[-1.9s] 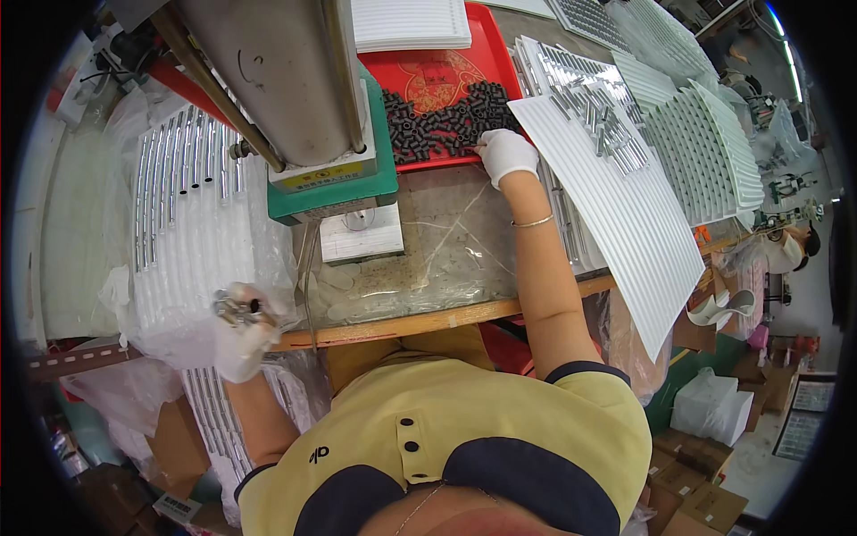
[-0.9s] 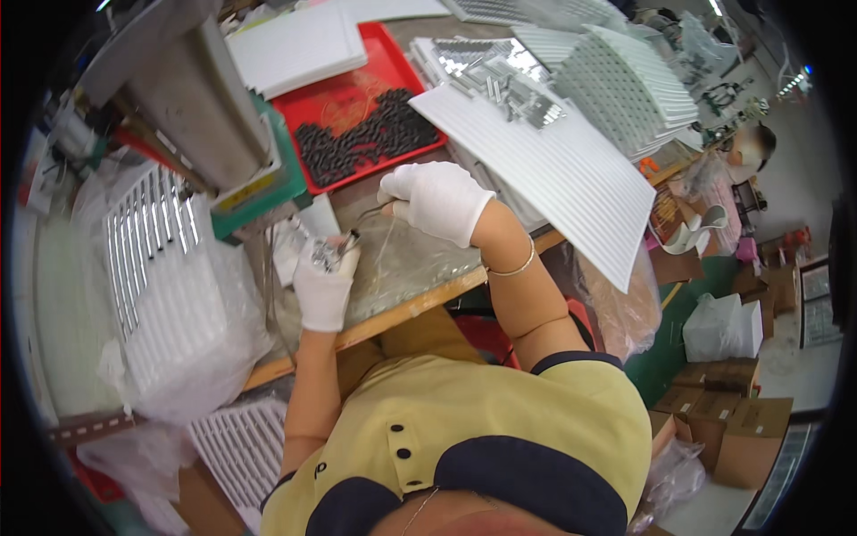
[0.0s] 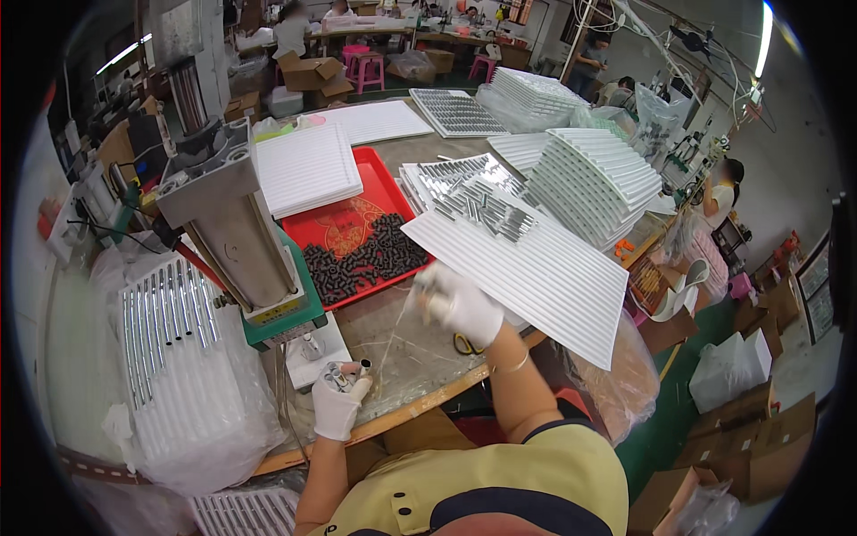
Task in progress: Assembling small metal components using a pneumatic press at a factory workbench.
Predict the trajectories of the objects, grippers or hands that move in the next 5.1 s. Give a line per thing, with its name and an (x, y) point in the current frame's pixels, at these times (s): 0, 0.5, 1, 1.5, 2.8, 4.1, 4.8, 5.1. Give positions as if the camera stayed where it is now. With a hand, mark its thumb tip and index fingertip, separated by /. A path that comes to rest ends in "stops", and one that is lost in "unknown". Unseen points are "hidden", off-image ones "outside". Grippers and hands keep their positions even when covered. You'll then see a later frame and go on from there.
metal tweezers: (419, 297) (366, 361) (374, 338) (328, 333) (414, 326) (401, 324) (398, 320) (404, 312)
bunch of shiny silver tubes: (344, 375) (342, 386) (328, 380) (286, 350) (348, 391) (378, 436) outside outside
short silver metal sleeve: (426, 303) (372, 366) (370, 342) (320, 335) hidden hidden hidden hidden
left hand: (368, 382)/(357, 373) (364, 386)/(355, 380) (353, 381)/(336, 367) (298, 347)/(289, 340) (356, 394)/(358, 392) (387, 448)/(392, 425) outside outside
right hand: (420, 297)/(421, 296) (378, 378)/(384, 357) (365, 353)/(369, 340) (317, 350)/(319, 333) (410, 324)/(395, 321) (409, 324)/(396, 344) (399, 303)/(388, 321) (404, 300)/(393, 316)

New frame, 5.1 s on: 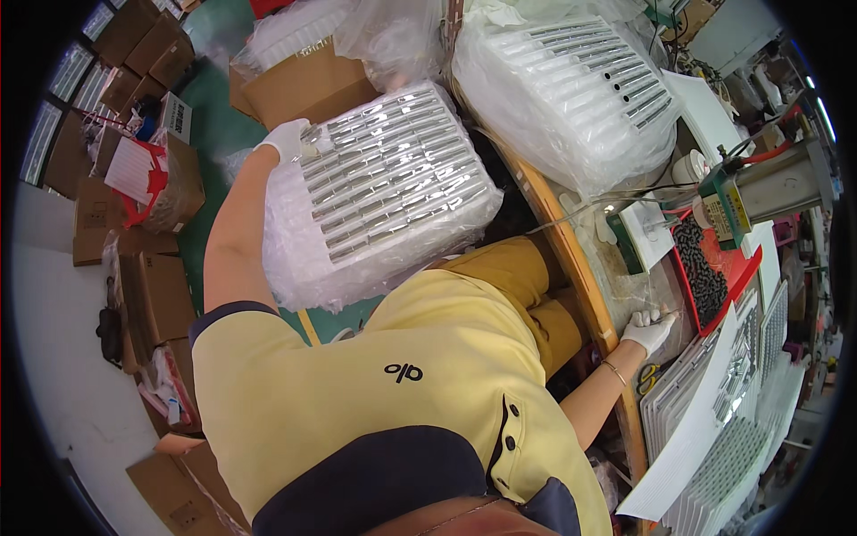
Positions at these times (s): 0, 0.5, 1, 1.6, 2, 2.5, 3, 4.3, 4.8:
metal tweezers: (668, 315) (669, 314) (672, 312) (674, 309) (667, 315) (658, 303) stops
bunch of shiny silver tubes: (312, 138) (313, 131) (286, 149) hidden hidden hidden hidden hidden hidden
left hand: (316, 155)/(307, 135) (318, 143)/(305, 128) (291, 149)/(283, 145) (278, 146)/(279, 136) (282, 150)/(273, 137) (346, 128)/(334, 113) (360, 103)/(338, 83) (587, 168)/(609, 144) (627, 128)/(611, 111)

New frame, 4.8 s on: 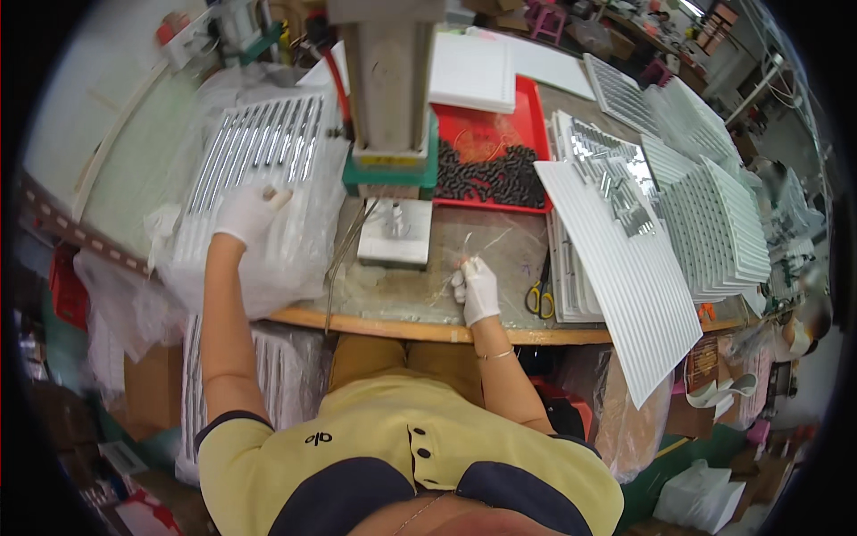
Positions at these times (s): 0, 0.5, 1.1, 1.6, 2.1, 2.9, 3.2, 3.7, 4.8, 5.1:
metal tweezers: (466, 249) (472, 253) (486, 181) (474, 189) (474, 185) (518, 245) (498, 205) (489, 200) (503, 220) (579, 172)
bunch of shiny silver tubes: hidden hidden hidden (268, 191) (273, 205) (407, 286) (397, 287) (419, 248) (436, 249) (425, 261)
left hand: (286, 204)/(272, 202) (285, 213)/(271, 183) (249, 238)/(245, 226) (276, 200)/(266, 197) (277, 215)/(269, 209) (408, 298)/(408, 285) (401, 297)/(399, 285) (422, 258)/(421, 246) (436, 261)/(438, 246) (429, 273)/(430, 257)
right hand: (466, 260)/(458, 268) (467, 262)/(458, 267) (482, 187)/(486, 190) (477, 201)/(484, 195) (474, 198)/(484, 199) (518, 249)/(520, 251) (503, 209)/(509, 212) (494, 202)/(495, 200) (507, 224)/(513, 223) (580, 171)/(595, 177)

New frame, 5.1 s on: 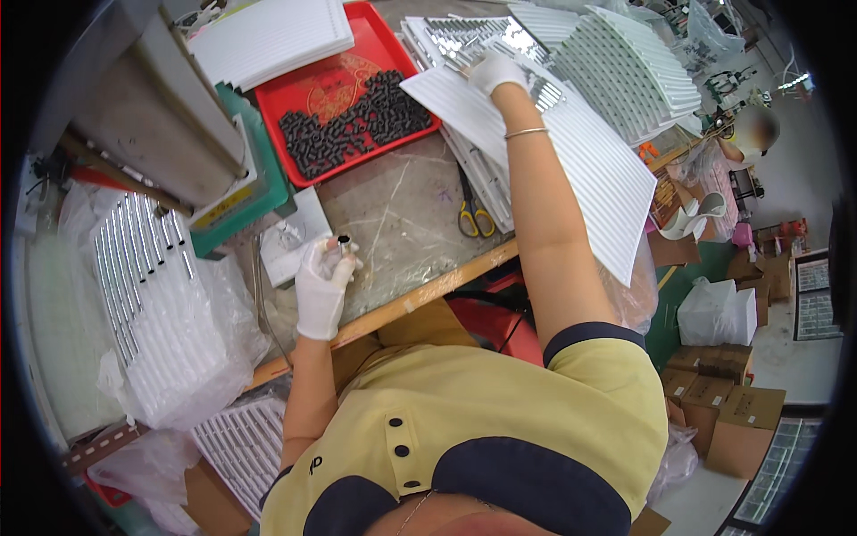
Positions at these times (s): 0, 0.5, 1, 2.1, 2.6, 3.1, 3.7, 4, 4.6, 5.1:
metal tweezers: (462, 70) (466, 59) (340, 243) (304, 217) (359, 237) (374, 223) (391, 142) (386, 140) (390, 128) (342, 243)
bunch of shiny silver tubes: (339, 249) (332, 253) (317, 264) (259, 264) (337, 274) (345, 279) (259, 319) (167, 263) (178, 263) (308, 266)
short silver metal sleeve: hidden (466, 59) (345, 243) (293, 222) hidden hidden hidden hidden hidden hidden
left hand: (350, 259)/(342, 242) (343, 263)/(337, 244) (333, 270)/(331, 254) (270, 276)/(268, 263) (345, 281)/(348, 274) (337, 286)/(355, 288) (270, 334)/(269, 302) (177, 263)/(163, 273) (195, 266)/(184, 267) (324, 269)/(308, 260)
right hand: (462, 68)/(482, 68) (466, 77)/(472, 75) (347, 265)/(348, 245) (299, 241)/(303, 204) (335, 256)/(333, 248) (385, 199)/(357, 201) (400, 146)/(389, 153) (392, 142)/(397, 141) (396, 131)/(396, 133) (367, 235)/(364, 230)

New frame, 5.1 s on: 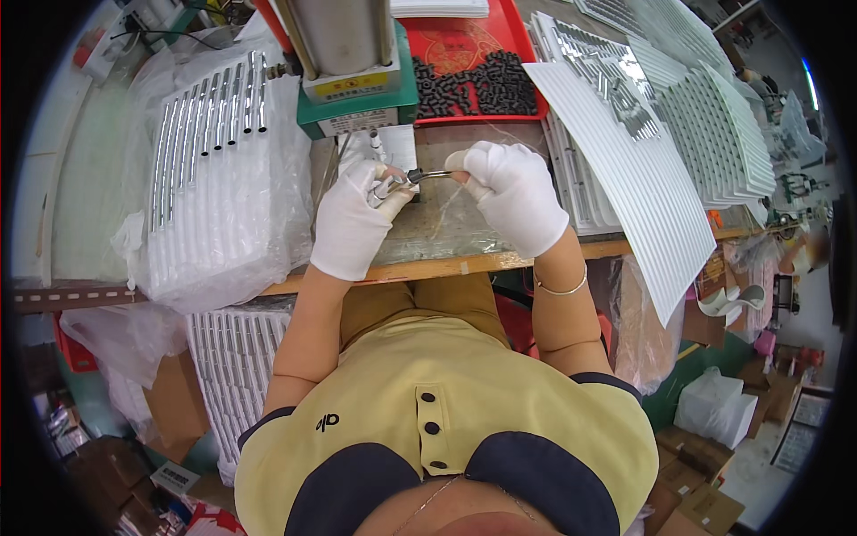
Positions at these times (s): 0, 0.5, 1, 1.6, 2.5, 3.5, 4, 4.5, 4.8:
metal tweezers: (438, 174) (608, 95) (554, 103) (430, 173) (395, 150) (477, 153) (509, 125) (495, 129) (479, 114)
bunch of shiny silver tubes: (392, 186) (397, 202) (417, 176) (394, 191) (329, 177) (427, 208) (305, 258) (160, 216) (157, 236)
short silver metal sleeve: hidden hidden (548, 109) (416, 169) (377, 153) hidden hidden hidden hidden
left hand: (408, 195)/(395, 180) (411, 210)/(405, 200) (428, 188)/(419, 180) (421, 197)/(402, 188) (346, 184)/(341, 177) (420, 209)/(437, 219) (323, 270)/(330, 242) (172, 215)/(160, 219) (155, 231)/(166, 220)
right hand: (464, 176)/(464, 170) (611, 97)/(621, 107) (561, 102)/(547, 101) (424, 185)/(426, 168) (379, 167)/(396, 134) (497, 142)/(473, 130) (510, 121)/(495, 120) (499, 131)/(502, 127) (486, 119)/(487, 113)

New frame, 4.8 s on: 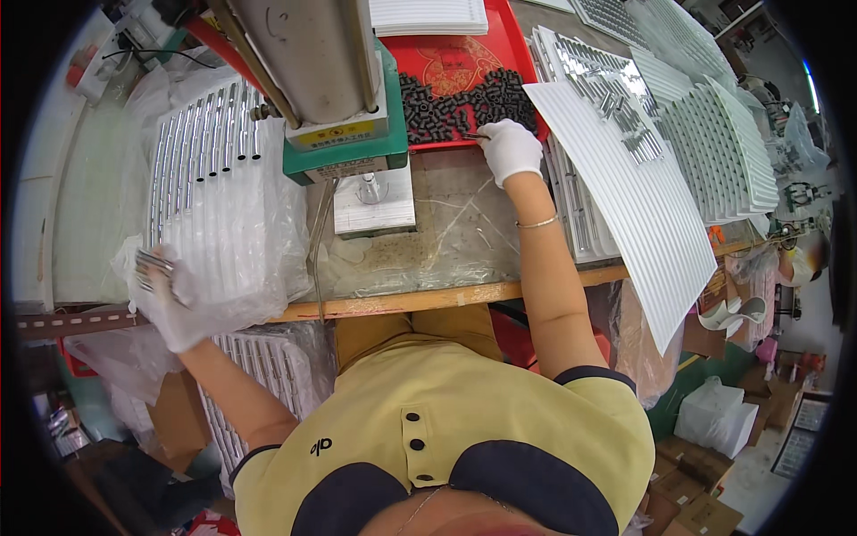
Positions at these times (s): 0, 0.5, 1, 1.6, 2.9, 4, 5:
metal tweezers: (475, 135) (467, 132) (440, 191) (625, 136) (478, 217) (496, 215) (434, 227)
bunch of shiny silver tubes: (153, 268) (376, 221) (394, 211) (379, 240) stops
short silver metal sleeve: hidden hidden hidden hidden (462, 224) (504, 214) (419, 225)
left hand: (151, 264)/(161, 251) (389, 230)/(383, 222) (411, 222)/(402, 208) (393, 241)/(395, 247) (393, 257)/(386, 242) (402, 255)/(398, 239) (416, 247)/(412, 234)
right hand: (482, 141)/(484, 134) (474, 134)/(475, 132) (461, 194)/(459, 185) (625, 144)/(635, 144) (466, 222)/(466, 211) (490, 209)/(494, 204) (404, 238)/(417, 216)

